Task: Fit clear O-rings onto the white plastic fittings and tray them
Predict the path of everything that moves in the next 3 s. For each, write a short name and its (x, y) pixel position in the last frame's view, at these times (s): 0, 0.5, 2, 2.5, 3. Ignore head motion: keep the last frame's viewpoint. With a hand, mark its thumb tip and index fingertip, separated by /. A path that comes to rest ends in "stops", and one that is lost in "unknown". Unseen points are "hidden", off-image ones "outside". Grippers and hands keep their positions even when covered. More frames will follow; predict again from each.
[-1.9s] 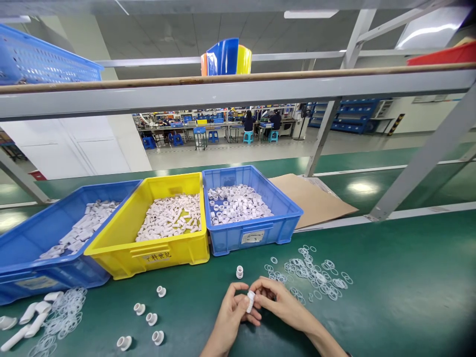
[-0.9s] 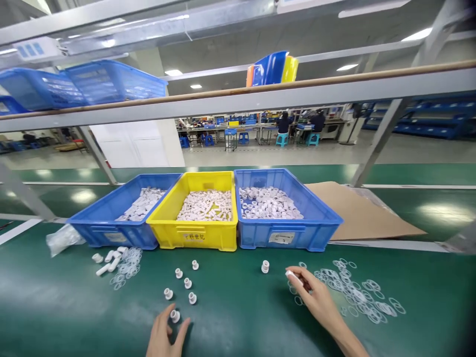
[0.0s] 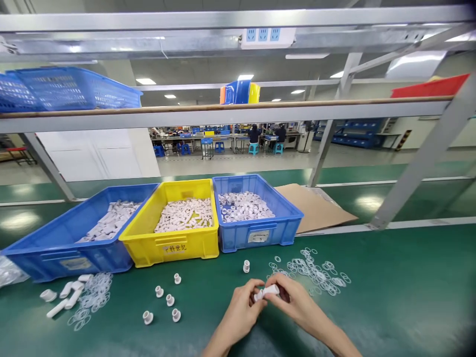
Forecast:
white plastic tube fitting: (271, 291) (284, 303) hidden hidden (269, 302)
white flanged fitting: (258, 296) (268, 316) hidden hidden (266, 305)
white plastic collar nut: hidden hidden hidden (249, 196) (294, 297)
left hand: (266, 301)/(268, 288) (272, 313)/(270, 297) unknown
right hand: (268, 292)/(268, 294) (282, 299)/(278, 303) (245, 223)/(247, 221) (249, 197)/(249, 199) (293, 295)/(292, 294)

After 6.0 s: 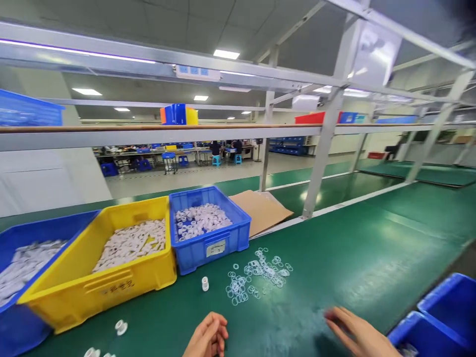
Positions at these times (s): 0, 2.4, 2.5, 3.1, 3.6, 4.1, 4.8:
white plastic tube fitting: hidden hidden hidden hidden (89, 264) (215, 295) (219, 304)

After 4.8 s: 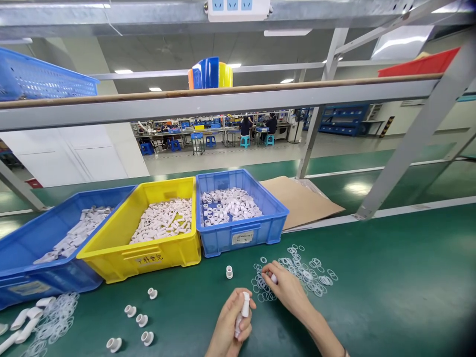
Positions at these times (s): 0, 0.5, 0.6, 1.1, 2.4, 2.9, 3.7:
white plastic tube fitting: (245, 304) (252, 306) (251, 306) (249, 303) (247, 298) (251, 294) hidden
white plastic tube fitting: (274, 279) (272, 280) (273, 279) (269, 292) (269, 285) (266, 291) hidden
left hand: (243, 293)/(250, 296) (251, 299)/(255, 299) (251, 298)/(254, 299) (255, 301)/(253, 296) (247, 294)/(250, 291) (248, 295)/(250, 296) (131, 348)/(139, 337)
right hand: (264, 273)/(264, 277) (263, 272)/(262, 277) (263, 271)/(262, 276) (254, 290)/(258, 300) (256, 285)/(252, 287) (251, 294)/(249, 298) (258, 277)/(255, 278)

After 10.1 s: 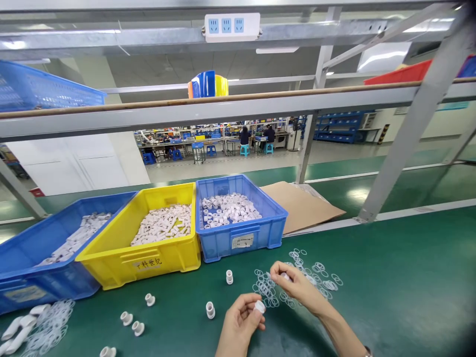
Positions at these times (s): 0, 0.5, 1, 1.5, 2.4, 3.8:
white plastic tube fitting: (259, 309) (260, 310) (257, 306) (255, 303) (252, 301) (135, 296)
white plastic tube fitting: (286, 278) (277, 294) (276, 292) (280, 281) (273, 298) (274, 290)
left hand: (259, 308)/(261, 299) (262, 311)/(262, 303) (259, 303)/(260, 299) (256, 301)/(257, 296) (255, 300)/(257, 298) (144, 294)/(148, 290)
right hand: (272, 273)/(276, 282) (262, 297)/(269, 307) (261, 294)/(265, 303) (265, 278)/(269, 288) (256, 297)/(262, 308) (260, 288)/(262, 298)

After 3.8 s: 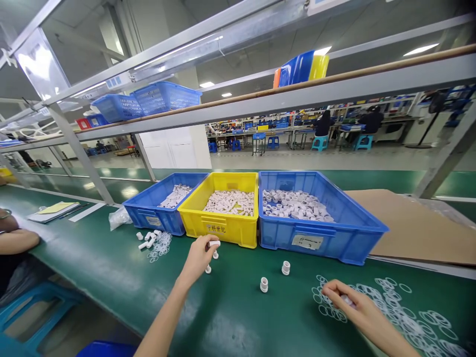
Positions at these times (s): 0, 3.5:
left hand: (219, 245)/(221, 244) (323, 181)/(317, 188)
right hand: (327, 290)/(327, 302) (346, 280)/(347, 290)

